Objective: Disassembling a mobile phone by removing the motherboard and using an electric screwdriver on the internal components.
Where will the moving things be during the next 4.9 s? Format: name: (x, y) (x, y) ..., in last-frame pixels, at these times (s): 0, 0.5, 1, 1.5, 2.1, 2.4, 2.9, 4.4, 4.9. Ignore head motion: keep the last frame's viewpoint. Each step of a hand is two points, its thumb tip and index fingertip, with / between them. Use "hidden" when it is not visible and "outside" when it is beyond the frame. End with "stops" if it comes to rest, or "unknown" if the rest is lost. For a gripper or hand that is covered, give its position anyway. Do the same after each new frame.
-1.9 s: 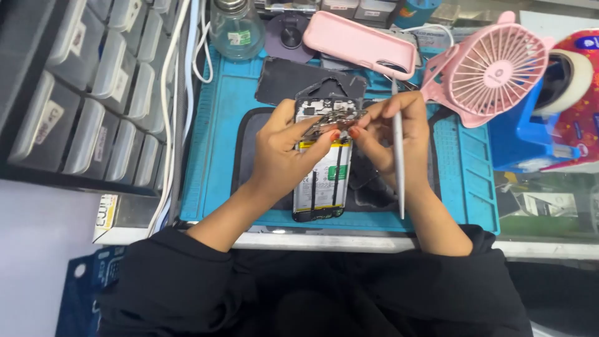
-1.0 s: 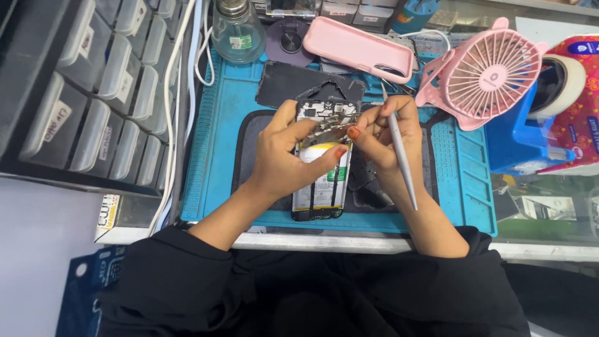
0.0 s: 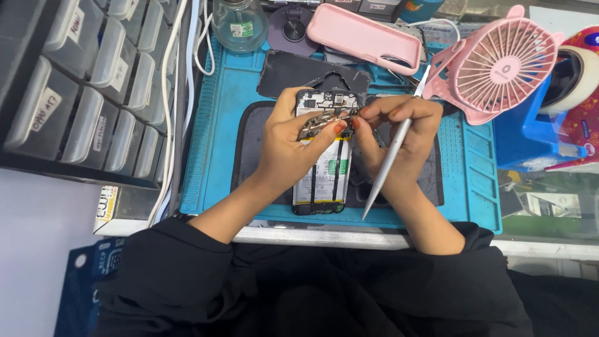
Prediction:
phone motherboard: (328, 121) (332, 127) (335, 129) (331, 124) (320, 113) (320, 113) (319, 113) (329, 124) (334, 126)
silver metal pry tool: (396, 144) (402, 148) (399, 148) (403, 146) (422, 153) (431, 150) (454, 141) (405, 137) (409, 138)
left hand: (339, 121)/(337, 113) (342, 128)/(340, 115) (341, 130)/(341, 120) (341, 126)/(337, 115) (329, 118)/(332, 117) (330, 115)/(332, 118) (328, 112)/(335, 111) (340, 126)/(344, 122) (342, 126)/(345, 114)
right hand: (353, 116)/(396, 114) (355, 113)/(403, 108) (362, 118)/(407, 112) (363, 118)/(407, 110) (404, 100)/(417, 103) (412, 98)/(432, 100) (404, 103)/(420, 99) (352, 124)/(386, 100) (355, 120)/(392, 100)

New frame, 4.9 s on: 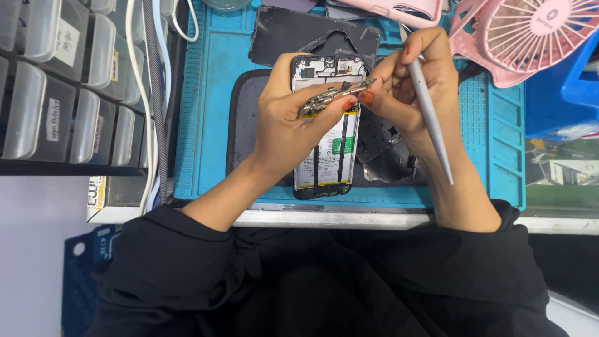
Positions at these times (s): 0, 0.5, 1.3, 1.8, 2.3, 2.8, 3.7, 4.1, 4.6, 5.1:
phone motherboard: (336, 96) (328, 92) (323, 88) (324, 87) (324, 88) (326, 87) (322, 87) (323, 88) (322, 88) (327, 92)
silver metal pry tool: (426, 108) (409, 109) (390, 122) (395, 109) (390, 107) (384, 109) (390, 111) (383, 110) (388, 113) (397, 120)
left hand: (346, 96)/(349, 82) (340, 93)/(343, 84) (336, 87)/(338, 88) (337, 89)/(339, 89) (337, 88)/(338, 88) (337, 88)/(340, 92) (336, 88)/(339, 98) (335, 88)/(335, 98) (334, 88)/(333, 103) (341, 95)/(343, 90)
right hand: (362, 89)/(407, 62) (355, 92)/(396, 67) (378, 88)/(387, 109) (368, 81)/(393, 91) (373, 82)/(385, 86) (373, 87)/(379, 83) (363, 80)/(391, 88) (382, 82)/(381, 92) (366, 83)/(386, 88) (357, 95)/(400, 81)

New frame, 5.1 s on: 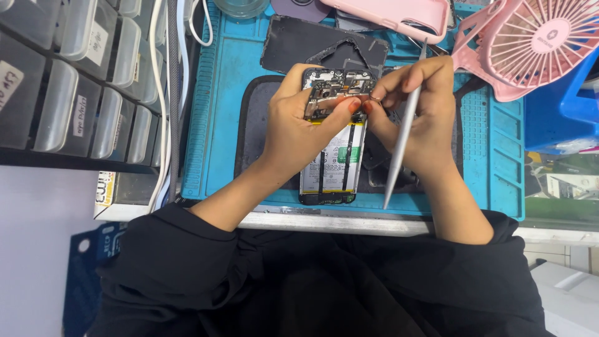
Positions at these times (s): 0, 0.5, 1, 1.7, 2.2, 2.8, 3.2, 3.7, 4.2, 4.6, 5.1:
phone motherboard: (339, 98) (342, 103) (347, 132) (349, 137) (345, 127) (343, 114) (346, 110) (344, 110) (345, 122) (342, 120) (340, 114)
silver metal pry tool: (405, 127) (425, 126) (431, 147) (435, 154) (423, 146) (427, 136) (431, 135) (431, 131) (427, 143) (430, 147) (411, 147)
left hand: (353, 102)/(354, 97) (357, 107)/(352, 101) (362, 133)/(360, 116) (365, 137)/(360, 116) (359, 125)/(357, 113) (356, 116)/(346, 104) (360, 114)/(348, 101) (357, 112)/(348, 99) (359, 125)/(353, 111) (357, 121)/(353, 108) (354, 115)/(351, 103)
right hand: (367, 102)/(410, 90) (369, 101)/(421, 84) (379, 123)/(439, 110) (379, 127)/(442, 110) (378, 119)/(427, 105) (367, 106)/(426, 87) (369, 102)/(431, 82) (374, 104)/(418, 79) (374, 113)/(423, 100) (382, 111)/(441, 103) (387, 107)/(424, 122)

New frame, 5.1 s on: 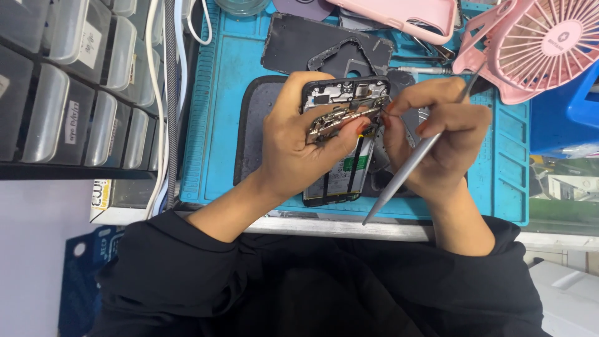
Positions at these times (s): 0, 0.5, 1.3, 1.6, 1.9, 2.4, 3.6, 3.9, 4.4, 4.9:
phone motherboard: (344, 119) (342, 116) (336, 113) (334, 114) (340, 101) (340, 109) (349, 123) (337, 103) (340, 113) (346, 121)
silver metal pry tool: (418, 154) (402, 148) (396, 147) (396, 142) (429, 152) (412, 149) (428, 156) (438, 148) (414, 160) (411, 169)
left hand: (359, 120)/(356, 107) (353, 116)/(355, 105) (345, 112)/(346, 108) (346, 112)/(345, 110) (353, 107)/(358, 112) (355, 112)/(352, 111) (362, 122)/(363, 108) (348, 109)/(358, 99) (360, 116)/(358, 100) (340, 115)/(357, 110)
right hand: (394, 112)/(433, 129) (388, 109)/(411, 120) (377, 106)/(405, 119) (376, 108)/(403, 119) (390, 111)/(439, 107) (368, 117)/(423, 112) (377, 117)/(428, 107) (383, 123)/(425, 86) (355, 121)/(349, 104) (358, 121)/(348, 98)

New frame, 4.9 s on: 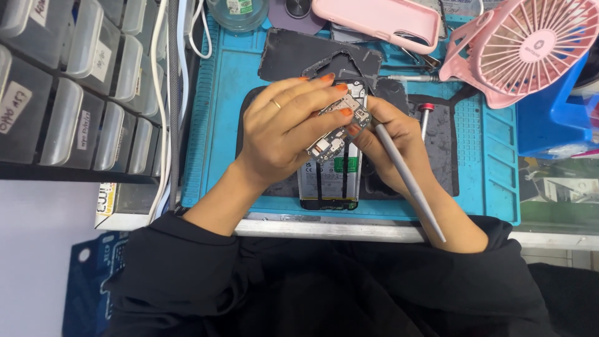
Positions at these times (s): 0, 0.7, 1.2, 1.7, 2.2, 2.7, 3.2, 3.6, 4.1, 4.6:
phone motherboard: (337, 126) (334, 111) (335, 104) (341, 108) (355, 111) (357, 109) (354, 106) (351, 104) stops
silver metal pry tool: (402, 170) (400, 168) (401, 172) (393, 174) (386, 181) (385, 181) (379, 181) (385, 174) (385, 178) (384, 180)
left hand: (331, 120)/(347, 116) (343, 111)/(321, 68) (341, 92)/(326, 77) (361, 101)/(364, 92) (362, 94)/(361, 97) (357, 103)/(357, 109) (357, 105)/(353, 107) (343, 97)/(350, 102) (351, 102)/(353, 103) (350, 105)/(351, 109)
right hand: (349, 126)/(340, 105) (347, 127)/(341, 108) (346, 134)/(343, 104) (344, 130)/(346, 94) (342, 134)/(349, 93) (344, 132)/(346, 105) (346, 132)/(348, 102) (343, 130)/(343, 105) (343, 133)/(347, 97) (342, 134)/(345, 106)

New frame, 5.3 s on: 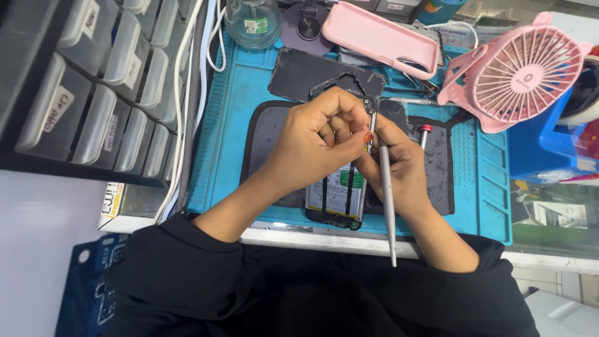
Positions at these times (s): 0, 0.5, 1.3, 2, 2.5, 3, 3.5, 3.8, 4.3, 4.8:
opened phone body with battery: (339, 168) (339, 164) (341, 160) (340, 161) (352, 144) (426, 125) (440, 124) (423, 131) (381, 144) (374, 146)
phone motherboard: (356, 120) (351, 124) (348, 121) (345, 121) (298, 72) (267, 117) (260, 115) hidden hidden hidden
silver metal pry tool: (387, 192) (388, 193) (393, 191) (392, 192) (421, 175) (518, 143) (529, 140) (502, 140) (433, 141) (397, 144)
black plastic phone midframe: (345, 81) (345, 81) (345, 81) (345, 81) (345, 81) (345, 81) (362, 132) (348, 92) (358, 68) (359, 64)
left hand: (369, 132)/(364, 127) (354, 109)/(370, 98) (308, 105)/(331, 95) (312, 116)/(317, 105) (278, 57)/(286, 50) (245, 99)/(260, 100) (336, 142)/(338, 146) (322, 110)/(320, 106) (312, 84)/(313, 88) (311, 75)/(314, 77)
right hand: (350, 149)/(355, 117) (351, 149)/(357, 111) (352, 147)/(356, 113) (349, 148)/(347, 122) (367, 135)/(366, 103) (451, 111)/(453, 87) (464, 104)/(469, 85) (440, 110)/(445, 83) (395, 117)/(397, 95) (402, 116)/(413, 88)

